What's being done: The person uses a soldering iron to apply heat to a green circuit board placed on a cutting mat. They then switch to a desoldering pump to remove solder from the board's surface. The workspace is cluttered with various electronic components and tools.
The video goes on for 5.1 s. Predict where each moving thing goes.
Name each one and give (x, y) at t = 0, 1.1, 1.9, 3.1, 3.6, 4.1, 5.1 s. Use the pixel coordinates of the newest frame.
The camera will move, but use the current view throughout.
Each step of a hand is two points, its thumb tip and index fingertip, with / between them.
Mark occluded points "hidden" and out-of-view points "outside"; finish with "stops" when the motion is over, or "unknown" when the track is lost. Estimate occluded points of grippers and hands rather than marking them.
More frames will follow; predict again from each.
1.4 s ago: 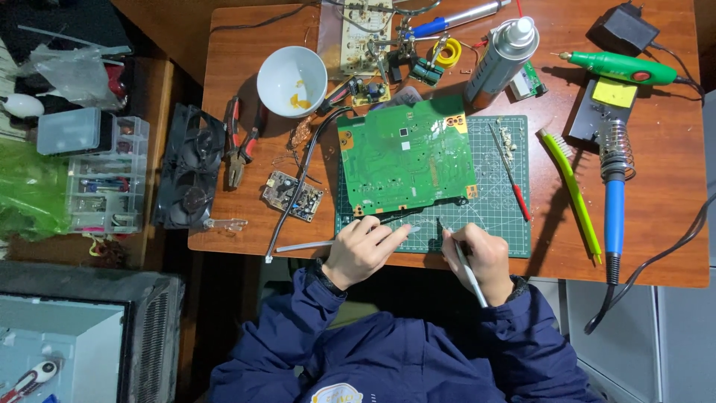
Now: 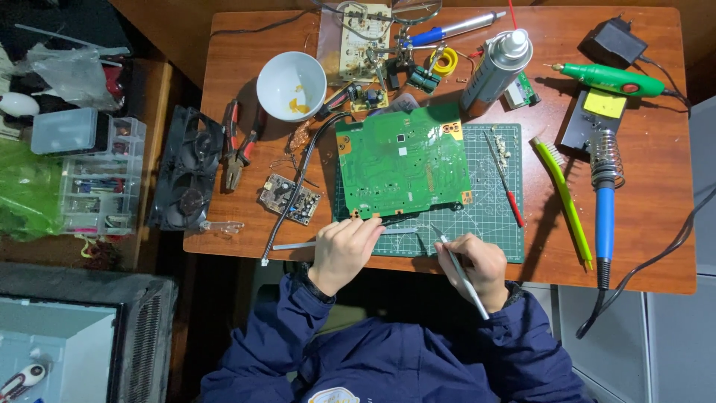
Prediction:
silver craft knife: (462, 274) (466, 271) (466, 270) (480, 265) (479, 265) (496, 256) (486, 213)
left hand: (382, 228)/(380, 224) (394, 224)/(398, 211) (397, 224)/(403, 215) (389, 222)/(397, 218) (383, 220)/(396, 220) (389, 225)/(403, 224) (384, 226)/(407, 224)
right hand: (442, 244)/(446, 250) (448, 239)/(450, 239) (446, 240)/(446, 241) (445, 242)/(446, 237) (449, 240)/(451, 237) (482, 222)/(486, 221) (510, 213)/(490, 192)

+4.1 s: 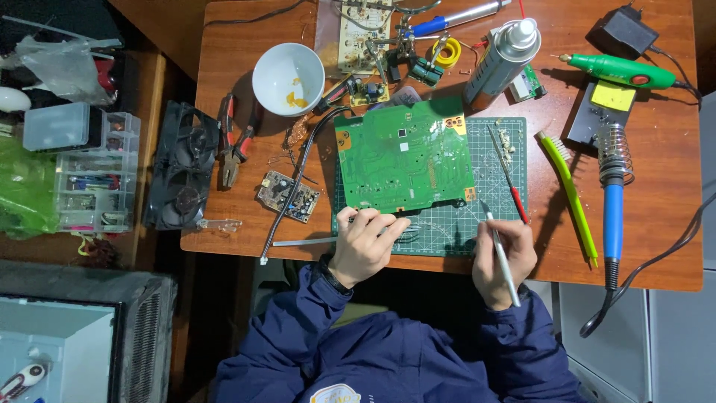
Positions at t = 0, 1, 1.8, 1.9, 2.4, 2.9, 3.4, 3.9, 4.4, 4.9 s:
silver craft knife: (500, 254) (490, 210) stops
blue soldering iron: (612, 205) (612, 205) (612, 205) (612, 205) (612, 205) (612, 205) (612, 205) (612, 205) (620, 219) (600, 288)
right hand: (486, 219)/(489, 218) (514, 209)/(494, 188) (501, 212)/(499, 202) (500, 213)/(498, 204) (497, 213)/(495, 205) (494, 215)/(494, 205) (561, 214)/(573, 224) (583, 208)/(637, 203) (604, 226)/(618, 207) (574, 288)/(608, 283)

